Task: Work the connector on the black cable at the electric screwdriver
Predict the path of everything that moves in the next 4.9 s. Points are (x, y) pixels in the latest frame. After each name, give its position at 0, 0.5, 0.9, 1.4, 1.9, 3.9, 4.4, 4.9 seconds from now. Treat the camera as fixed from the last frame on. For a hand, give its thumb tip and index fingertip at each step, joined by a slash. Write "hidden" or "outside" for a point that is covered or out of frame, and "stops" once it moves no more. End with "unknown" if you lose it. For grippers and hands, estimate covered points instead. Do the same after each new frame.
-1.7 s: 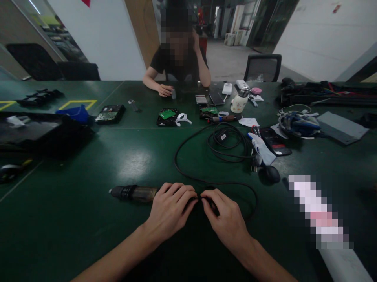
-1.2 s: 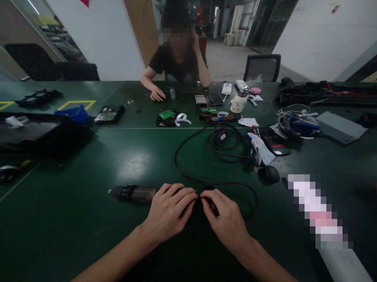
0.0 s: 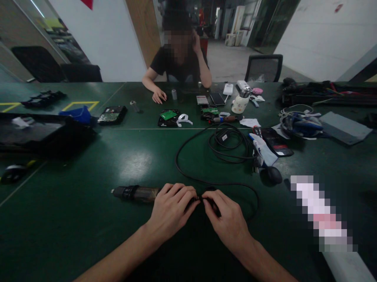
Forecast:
left hand: (196, 200)/(197, 196) (195, 201)/(201, 196) (196, 201)/(198, 197) (197, 199)/(197, 196) (196, 200)/(199, 194) (201, 246)/(212, 244) unknown
right hand: (207, 200)/(201, 198) (207, 200)/(201, 198) (207, 201)/(202, 198) (207, 201)/(202, 198) (205, 202)/(199, 197) (206, 216)/(202, 216) (206, 214)/(195, 206) (204, 208)/(197, 202)

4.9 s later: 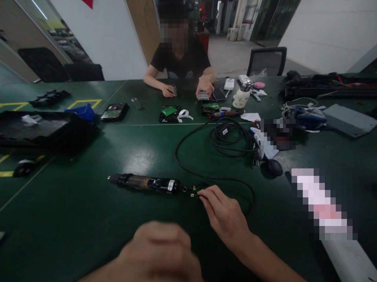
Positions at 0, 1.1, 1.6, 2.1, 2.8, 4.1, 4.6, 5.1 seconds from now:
left hand: (181, 237)/(180, 217) (192, 194)/(197, 187) (192, 193)/(197, 187) (193, 192)/(196, 187) (192, 192)/(200, 185) (193, 193)/(202, 179) stops

